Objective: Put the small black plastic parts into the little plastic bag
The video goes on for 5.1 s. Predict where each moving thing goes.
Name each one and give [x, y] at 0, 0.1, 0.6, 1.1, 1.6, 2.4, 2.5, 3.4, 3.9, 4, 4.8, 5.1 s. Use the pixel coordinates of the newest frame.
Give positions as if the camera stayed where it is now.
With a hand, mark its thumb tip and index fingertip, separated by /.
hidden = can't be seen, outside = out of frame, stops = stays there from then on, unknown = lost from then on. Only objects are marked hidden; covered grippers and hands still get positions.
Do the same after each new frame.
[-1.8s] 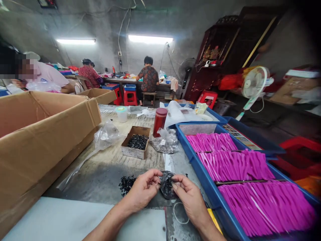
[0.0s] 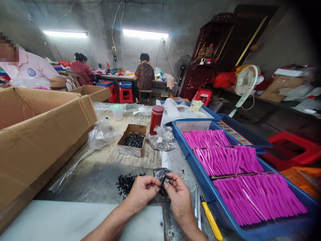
left hand: [160, 189]/[162, 188] [161, 191]/[162, 188] [162, 190]/[160, 189] [161, 188]/[158, 189] [162, 188]/[159, 187] [161, 186]/[159, 183] [161, 186]/[159, 183] stops
right hand: [165, 182]/[166, 176] [165, 183]/[166, 176] [163, 185]/[164, 178] [161, 185]/[159, 183] [162, 185]/[161, 181] [164, 185]/[162, 179] [164, 184]/[162, 180] [165, 186]/[160, 182] [165, 188]/[162, 183] [165, 188]/[162, 182] [164, 189]/[162, 184] [163, 191]/[161, 185]

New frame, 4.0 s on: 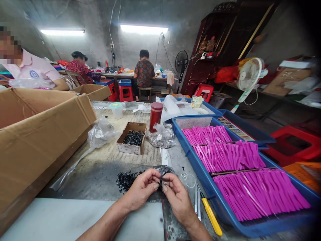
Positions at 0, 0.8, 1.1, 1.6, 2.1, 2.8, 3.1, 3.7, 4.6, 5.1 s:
small black plastic part: [161, 180] [161, 181] [161, 182] [159, 183] [159, 183] [126, 132] hidden hidden hidden hidden
left hand: [161, 185]/[161, 180] [160, 186]/[160, 178] [159, 187]/[161, 180] [159, 189]/[161, 180] [159, 189]/[161, 180] [126, 137]/[128, 131] [133, 155]/[137, 154] [136, 172]/[137, 176] [139, 173]/[138, 174] [139, 171]/[140, 170]
right hand: [164, 185]/[162, 179] [164, 186]/[162, 181] [163, 188]/[160, 182] [162, 190]/[159, 183] [161, 189]/[159, 182] [169, 185]/[168, 181] [171, 185]/[171, 181] [172, 179]/[169, 179] [168, 180]/[165, 182] [169, 180]/[164, 183]

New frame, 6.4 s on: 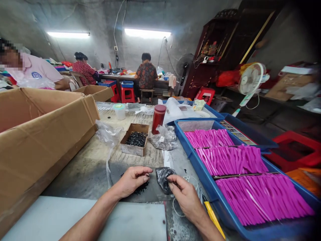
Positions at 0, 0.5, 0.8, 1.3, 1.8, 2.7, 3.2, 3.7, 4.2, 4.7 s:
small black plastic part: [150, 175] [152, 181] [153, 182] [157, 187] [157, 188] [157, 190] [157, 191] [157, 190] [137, 145] hidden
left hand: [150, 178]/[154, 173] [152, 184]/[152, 185] [152, 184]/[151, 187] [155, 188]/[155, 192] [155, 188]/[156, 193] [156, 191]/[155, 197] [156, 191]/[156, 197] [157, 191]/[155, 197] [136, 147]/[136, 149] [135, 169]/[138, 172]
right hand: [171, 185]/[166, 181] [170, 185]/[163, 181] [164, 189]/[160, 185] [161, 192]/[158, 186] [161, 192]/[158, 188] [161, 194]/[157, 190] [160, 194]/[157, 188] [160, 194]/[157, 188] [170, 185]/[167, 181] [173, 185]/[169, 182]

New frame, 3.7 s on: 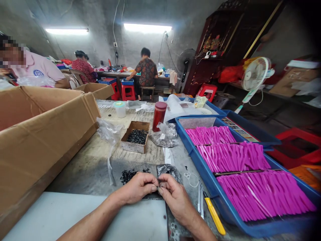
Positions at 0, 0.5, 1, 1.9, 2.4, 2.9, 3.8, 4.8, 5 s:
small black plastic part: [157, 187] [137, 142] hidden hidden hidden hidden hidden hidden hidden
small black plastic part: hidden hidden hidden hidden hidden hidden [142, 173] [141, 165] [142, 168]
left hand: [158, 188]/[156, 193] [136, 144]/[137, 146] [136, 166]/[139, 169] [138, 171]/[140, 174] [138, 173]/[145, 173] [138, 173]/[142, 174] [138, 176]/[141, 176] [140, 167]/[141, 167] [141, 170]/[143, 171]
right hand: [161, 190]/[157, 184] [171, 182]/[167, 177] [174, 182]/[170, 178] [176, 180]/[172, 178] [173, 180]/[167, 179] [169, 178]/[166, 181] stops

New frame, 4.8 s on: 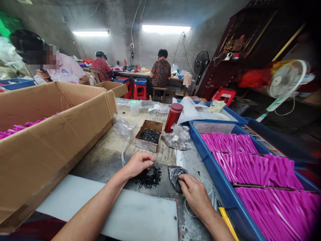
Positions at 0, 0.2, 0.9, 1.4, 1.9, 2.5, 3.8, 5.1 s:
small black plastic part: [154, 162] [155, 165] [170, 171] [178, 178] [177, 179] [177, 180] stops
left hand: [153, 164]/[154, 164] [154, 167]/[155, 168] [171, 174]/[170, 174] [179, 179]/[177, 180] [176, 178]/[177, 183] [175, 179]/[177, 186] [181, 182]/[179, 183] [180, 182]/[178, 183]
right hand: [182, 180]/[178, 181] [183, 180]/[180, 181] [186, 177]/[184, 181] [183, 179]/[182, 185] [183, 178]/[181, 184] [183, 179]/[181, 186] [184, 177]/[182, 183] [185, 178]/[183, 187]

